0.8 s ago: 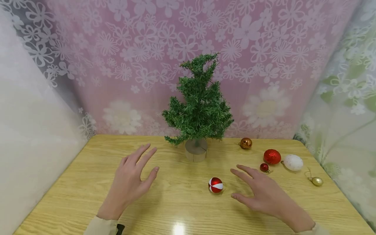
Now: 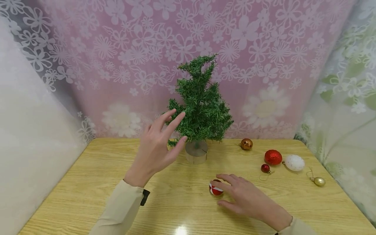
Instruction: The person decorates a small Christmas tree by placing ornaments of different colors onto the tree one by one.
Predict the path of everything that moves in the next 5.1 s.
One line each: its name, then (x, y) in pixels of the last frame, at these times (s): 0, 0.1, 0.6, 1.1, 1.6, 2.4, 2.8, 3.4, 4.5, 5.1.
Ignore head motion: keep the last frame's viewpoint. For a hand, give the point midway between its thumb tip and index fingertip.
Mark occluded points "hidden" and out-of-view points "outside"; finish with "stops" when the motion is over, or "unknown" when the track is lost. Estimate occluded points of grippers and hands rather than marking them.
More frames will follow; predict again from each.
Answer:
red and white striped ball ornament: (216, 188) (217, 188) (221, 189) (226, 190) (235, 181) (250, 163) (253, 159) (258, 155) (245, 152) (237, 155)
left hand: (189, 125) (191, 124) (193, 122) (192, 125) (191, 126) (190, 127) (190, 127) (187, 126) (201, 136) (222, 157)
right hand: (218, 193) (218, 193) (225, 196) (226, 192) (237, 183) (254, 165) (259, 161) (262, 158) (250, 153) (242, 158)

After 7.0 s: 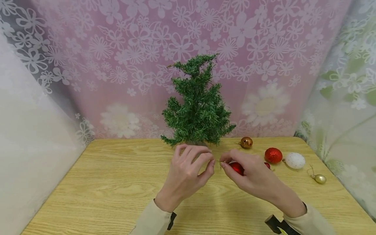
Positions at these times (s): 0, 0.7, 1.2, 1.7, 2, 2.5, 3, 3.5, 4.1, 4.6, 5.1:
red and white striped ball ornament: (236, 169) (218, 162) (216, 145) (212, 133) (210, 131) (212, 136) (214, 137) (213, 137) (213, 137) (205, 139) (189, 141)
left hand: (216, 159) (211, 149) (212, 134) (211, 119) (211, 117) (210, 119) (213, 114) (217, 115) (216, 116) (205, 118) (190, 118)
right hand: (225, 166) (224, 147) (226, 130) (223, 118) (221, 115) (218, 119) (228, 123) (257, 134) (267, 149) (262, 163) (260, 165)

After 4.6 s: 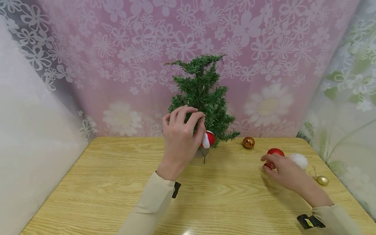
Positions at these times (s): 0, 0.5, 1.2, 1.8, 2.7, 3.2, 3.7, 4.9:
red and white striped ball ornament: (207, 139) (192, 140) (178, 137) (174, 135) stops
small shiny dark red ball ornament: (268, 166) (268, 166) (269, 169) (265, 167) (265, 165) (265, 164) (265, 162) (257, 156)
left hand: (208, 117) (193, 117) (179, 113) (177, 112) (194, 124) (191, 127) (188, 126) (185, 125)
right hand: (264, 164) (262, 166) (266, 172) (264, 170) (264, 168) (265, 165) (266, 165) (258, 160)

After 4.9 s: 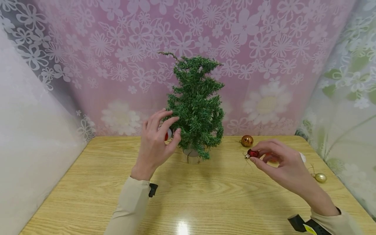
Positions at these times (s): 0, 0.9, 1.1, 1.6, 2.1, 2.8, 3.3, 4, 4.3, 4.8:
small shiny dark red ball ornament: (253, 154) (242, 154) (240, 155) (236, 158) (229, 160) (228, 165) (229, 169) (234, 171) (230, 180) (211, 166)
left hand: (183, 124) (206, 149) (211, 159) (215, 170) (221, 170) (213, 164) (215, 166) (211, 164) (211, 164) (206, 163)
right hand: (256, 158) (244, 158) (242, 159) (238, 163) (231, 165) (229, 166) (228, 171) (226, 173) (226, 171) (230, 162)

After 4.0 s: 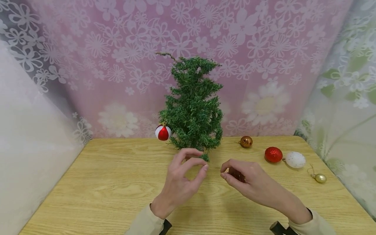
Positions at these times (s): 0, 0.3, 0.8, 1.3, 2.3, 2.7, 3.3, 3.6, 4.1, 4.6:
small shiny dark red ball ornament: (233, 174) (230, 183) (210, 168) (213, 166) (209, 139) (206, 127) (198, 117) (196, 116) (200, 121) (202, 124)
left hand: (211, 166) (210, 167) (205, 165) (206, 158) (203, 131) (200, 115) (195, 99) (194, 98) (196, 104) (195, 108)
right hand: (226, 175) (226, 173) (229, 164) (230, 159) (227, 130) (222, 114) (210, 96) (208, 95) (208, 101) (209, 108)

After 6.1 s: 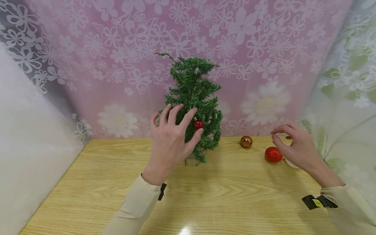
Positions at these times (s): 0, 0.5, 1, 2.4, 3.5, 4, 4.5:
large textured red ball ornament: (273, 155) (273, 155) (273, 155) (273, 155) (272, 156) (272, 159) (274, 163)
left hand: (203, 119) (194, 121) (189, 122) (172, 118) (181, 114) (181, 121) (190, 133)
right hand: (275, 137) (287, 143) (293, 145) (272, 156) (272, 159) (271, 159) (270, 163)

